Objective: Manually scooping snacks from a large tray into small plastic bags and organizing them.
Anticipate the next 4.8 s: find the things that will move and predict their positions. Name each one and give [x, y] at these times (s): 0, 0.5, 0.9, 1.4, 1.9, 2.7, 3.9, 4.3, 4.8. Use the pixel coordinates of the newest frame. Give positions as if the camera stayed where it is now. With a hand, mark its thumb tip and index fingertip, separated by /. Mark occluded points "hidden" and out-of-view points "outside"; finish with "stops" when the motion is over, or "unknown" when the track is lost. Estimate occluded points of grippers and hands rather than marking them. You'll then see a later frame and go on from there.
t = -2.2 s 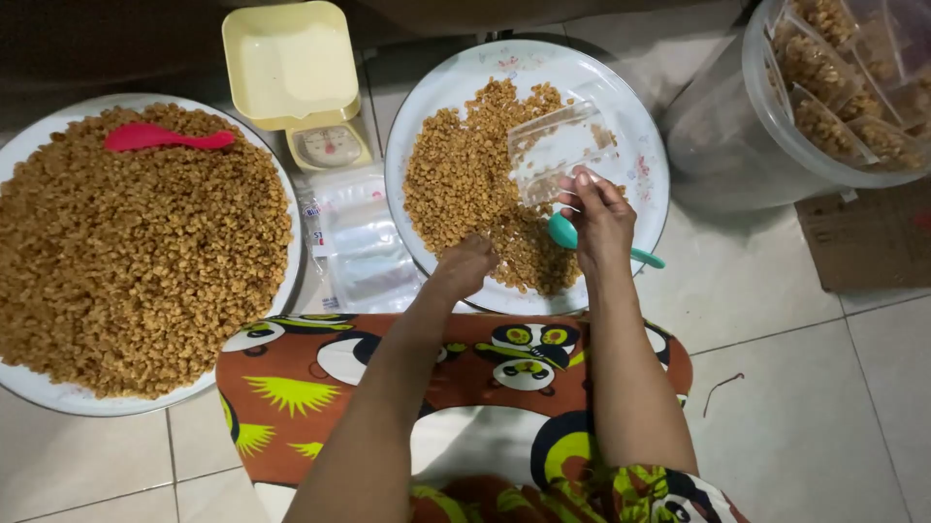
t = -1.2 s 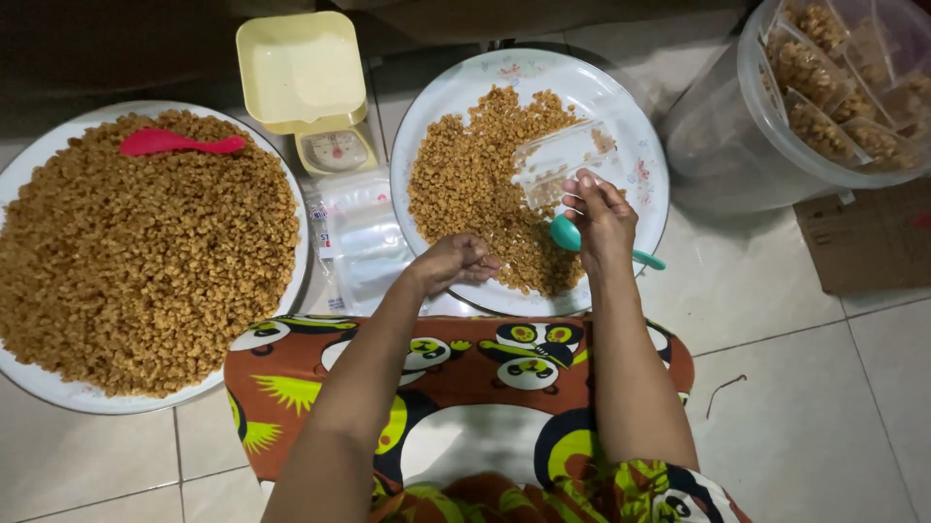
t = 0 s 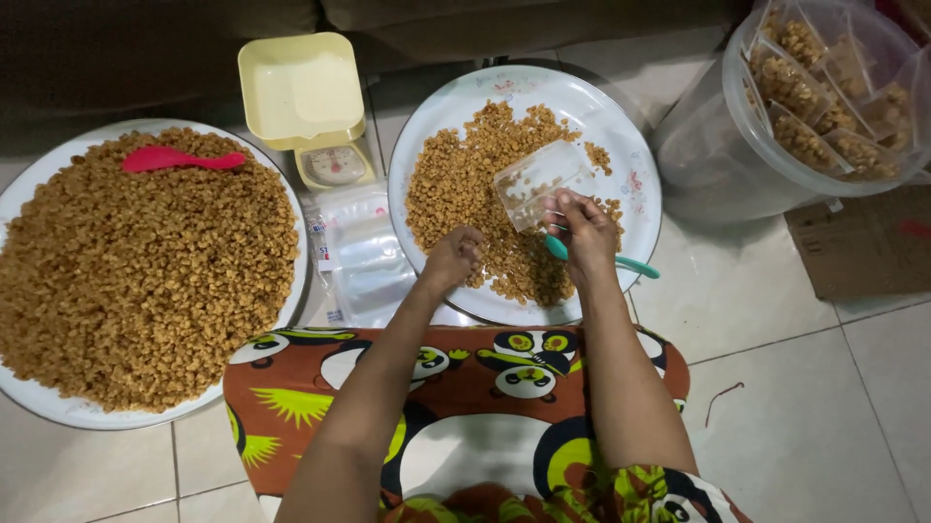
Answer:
small clear plastic zip bag: [543, 186] [543, 188] [543, 186] [535, 185] [534, 191] [504, 204] [476, 193] [497, 202] [488, 200]
left hand: [473, 255]/[481, 241] [466, 251]/[476, 244] [467, 262]/[472, 252] [445, 338]/[444, 335] [439, 337]/[441, 339] [451, 319]/[452, 308] [472, 236]/[445, 233] [520, 238]/[497, 215] [524, 239]/[506, 217]
right hand: [561, 196]/[560, 191] [563, 196]/[561, 192] [564, 197]/[561, 194] [561, 199]/[558, 194] [560, 200]/[557, 195] [546, 210]/[544, 209] [542, 219]/[532, 212] [528, 216]/[525, 215] [505, 237]/[503, 229]

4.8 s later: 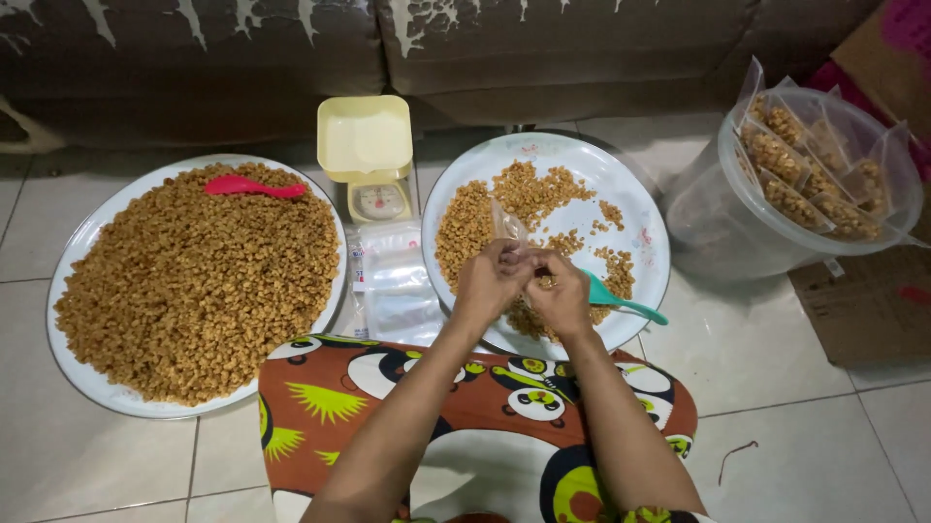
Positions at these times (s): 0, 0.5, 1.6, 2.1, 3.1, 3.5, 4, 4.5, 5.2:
small clear plastic zip bag: [511, 235] [476, 257] [476, 261] [486, 249] [502, 273] [501, 263] [524, 263] [513, 268] [478, 256]
left hand: [540, 270]/[525, 252] [503, 268]/[500, 267] [511, 269]/[509, 275] [500, 265]/[498, 279] [508, 272]/[501, 273] [519, 287]/[509, 287] [521, 290]/[528, 241] [518, 300]/[513, 234] [506, 279]/[469, 231]
right hand: [524, 269]/[523, 261] [510, 275]/[511, 271] [514, 271]/[513, 267] [506, 276]/[501, 268] [517, 271]/[514, 273] [534, 282]/[523, 273] [517, 280]/[531, 256] [524, 273]/[515, 260] [637, 299]/[631, 293]

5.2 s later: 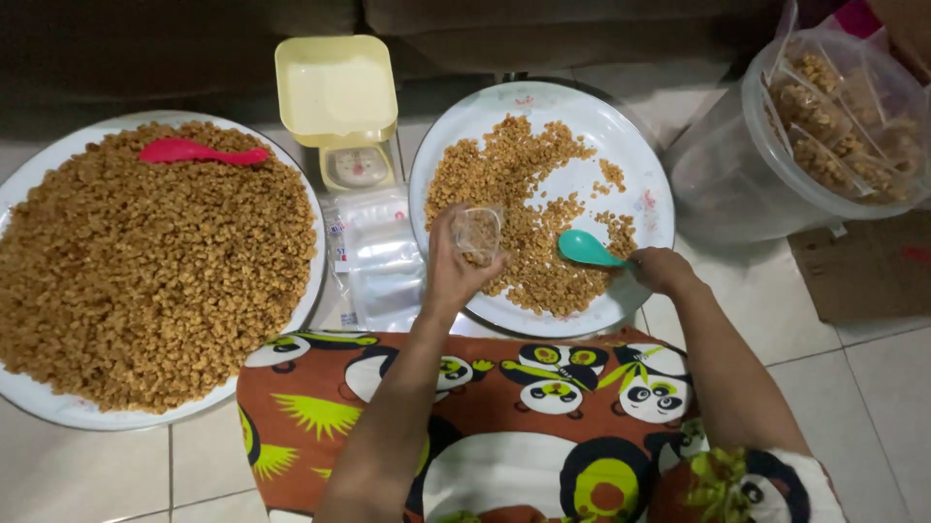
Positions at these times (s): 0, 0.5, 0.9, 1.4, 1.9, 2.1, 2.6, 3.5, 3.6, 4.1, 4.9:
small clear plastic zip bag: [476, 235] [480, 237] [486, 232] [488, 229] [467, 222] [457, 215] [446, 212] [449, 217] [453, 218] [491, 231] [505, 227]
teal plastic spoon: [599, 254] [574, 128] [540, 113] [528, 149] [488, 168] [524, 176] [460, 235] [550, 235] [570, 225] [639, 241] [587, 227]
left hand: [507, 260]/[464, 207] [512, 260]/[468, 204] [517, 251]/[472, 197] [517, 250]/[474, 198] [500, 242]/[452, 193] [497, 233]/[440, 184] [487, 227]/[422, 178] [490, 232]/[427, 188] [494, 235]/[433, 189] [511, 262]/[480, 199] [519, 265]/[499, 209]
right hand: [635, 268]/[628, 261] [592, 146]/[592, 135] [561, 129]/[555, 116] [570, 149]/[554, 147] [510, 172]/[505, 167] [557, 182]/[553, 179] [519, 245]/[508, 239] [580, 239]/[582, 235] [608, 232]/[598, 226] [654, 249]/[664, 249] [607, 236]/[607, 230]

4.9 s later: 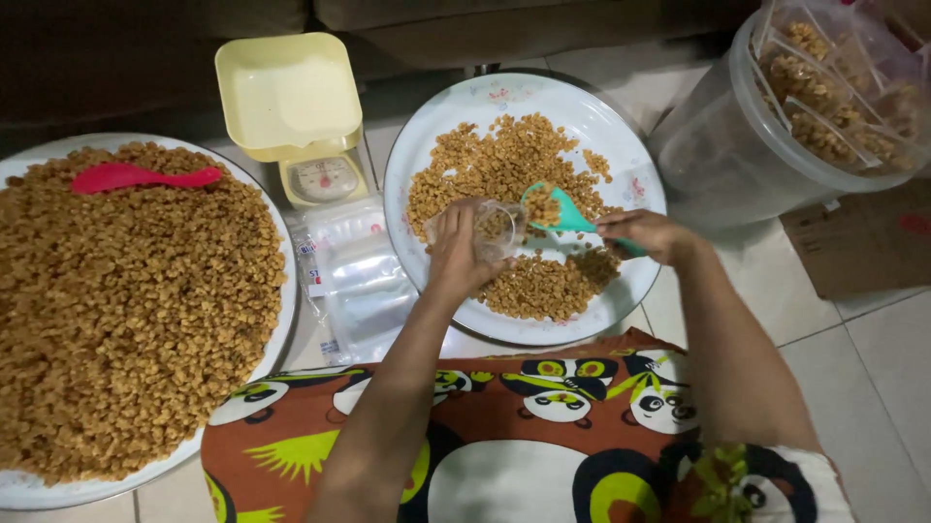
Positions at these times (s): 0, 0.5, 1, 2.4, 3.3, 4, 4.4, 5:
small clear plastic zip bag: [490, 230] [509, 221] [505, 219] [496, 212] [507, 217] [498, 206] [491, 202] [484, 199]
teal plastic spoon: [576, 221] [593, 204] [561, 194] [569, 222] [570, 189] [608, 309] [559, 273] [537, 287]
left hand: [510, 269]/[483, 211] [535, 260]/[503, 201] [537, 256]/[496, 190] [522, 250]/[483, 175] [533, 252]/[491, 185] [521, 238]/[486, 182] [516, 231]/[478, 178] [505, 224]/[465, 173]
right hand: [598, 229]/[597, 223] [622, 210]/[620, 208] [601, 202]/[595, 194] [593, 234]/[587, 228] [619, 222]/[598, 192] [621, 281]/[634, 290] [592, 268]/[586, 267] [565, 276]/[570, 285]

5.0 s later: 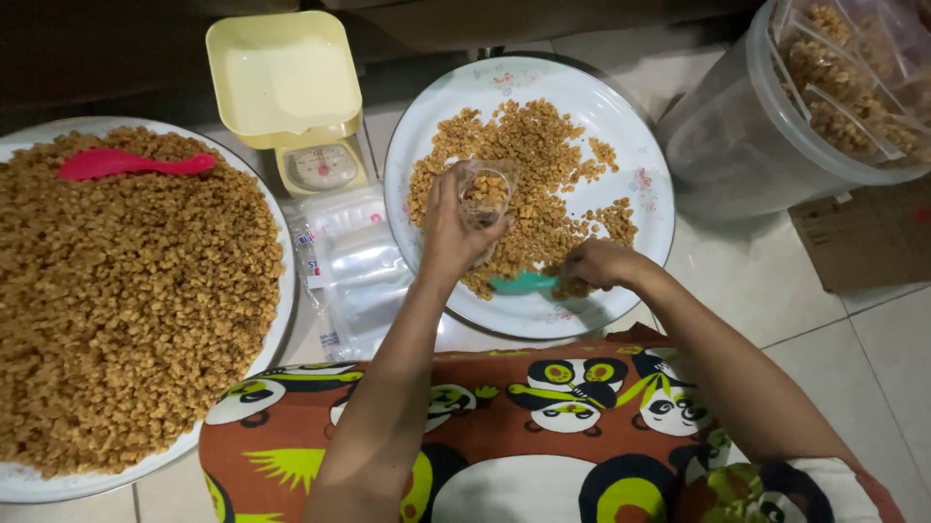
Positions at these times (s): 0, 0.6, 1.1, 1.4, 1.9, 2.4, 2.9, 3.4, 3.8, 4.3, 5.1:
small clear plastic zip bag: [484, 193] [486, 199] [498, 202] [501, 199] [506, 199] [504, 195] [502, 194] [509, 189] [515, 183] [515, 187] [515, 211]
teal plastic spoon: [537, 282] [554, 217] [585, 176] [577, 169] [599, 140] [610, 171] [544, 211] [602, 171] [589, 164] [596, 205] [569, 230]
left hand: [507, 219]/[466, 166] [509, 228]/[469, 170] [524, 237]/[484, 178] [526, 236]/[483, 174] [533, 235]/[491, 167] [530, 233]/[490, 164] [521, 226]/[487, 165] [532, 228]/[496, 155] [539, 230]/[496, 161] [544, 223]/[498, 152] [535, 240]/[507, 163]
right hand: [566, 271]/[571, 280] [574, 225]/[570, 222] [619, 186]/[609, 180] [606, 190]/[599, 175] [638, 173]/[639, 147] [621, 199]/[630, 187] [570, 220]/[567, 220] [639, 184]/[626, 177] [618, 201]/[607, 171] [638, 226]/[620, 219] [553, 206]/[561, 196]

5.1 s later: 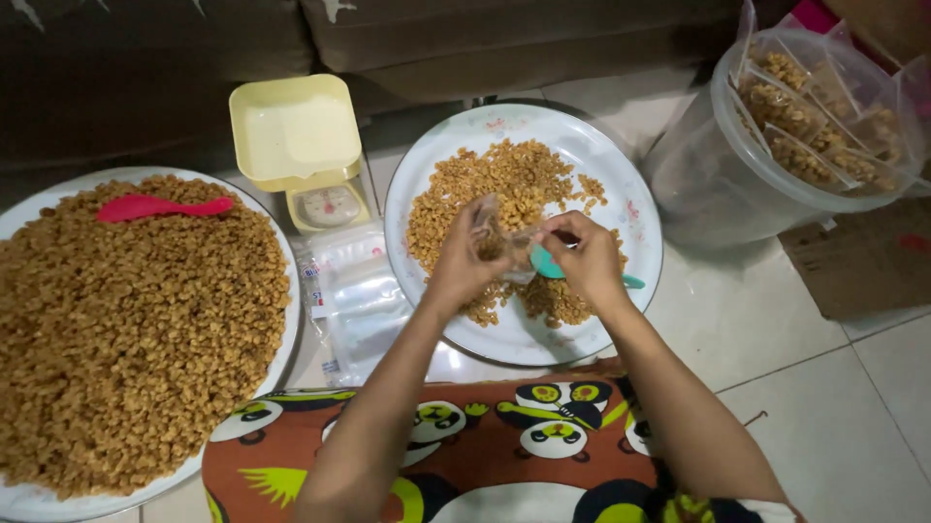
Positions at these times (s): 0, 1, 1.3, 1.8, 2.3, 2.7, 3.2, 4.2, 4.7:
small clear plastic zip bag: [503, 241] [500, 244] [504, 237] [509, 223] [515, 224] [510, 217] [516, 216] [524, 195] [542, 185]
left hand: [520, 267]/[493, 198] [474, 229]/[480, 226] [473, 226]/[478, 223] [478, 226]/[483, 222] [500, 233]/[504, 226] [475, 223]/[470, 206] [471, 222]/[475, 218] [459, 215]/[455, 199] [476, 238]/[473, 233]
right hand: [540, 235]/[547, 227] [527, 240]/[529, 231] [544, 233]/[542, 226] [548, 226]/[546, 221] [536, 225]/[536, 220] [543, 228]/[540, 221] [551, 222]/[548, 216] [551, 217]/[548, 210] [565, 207]/[562, 200]

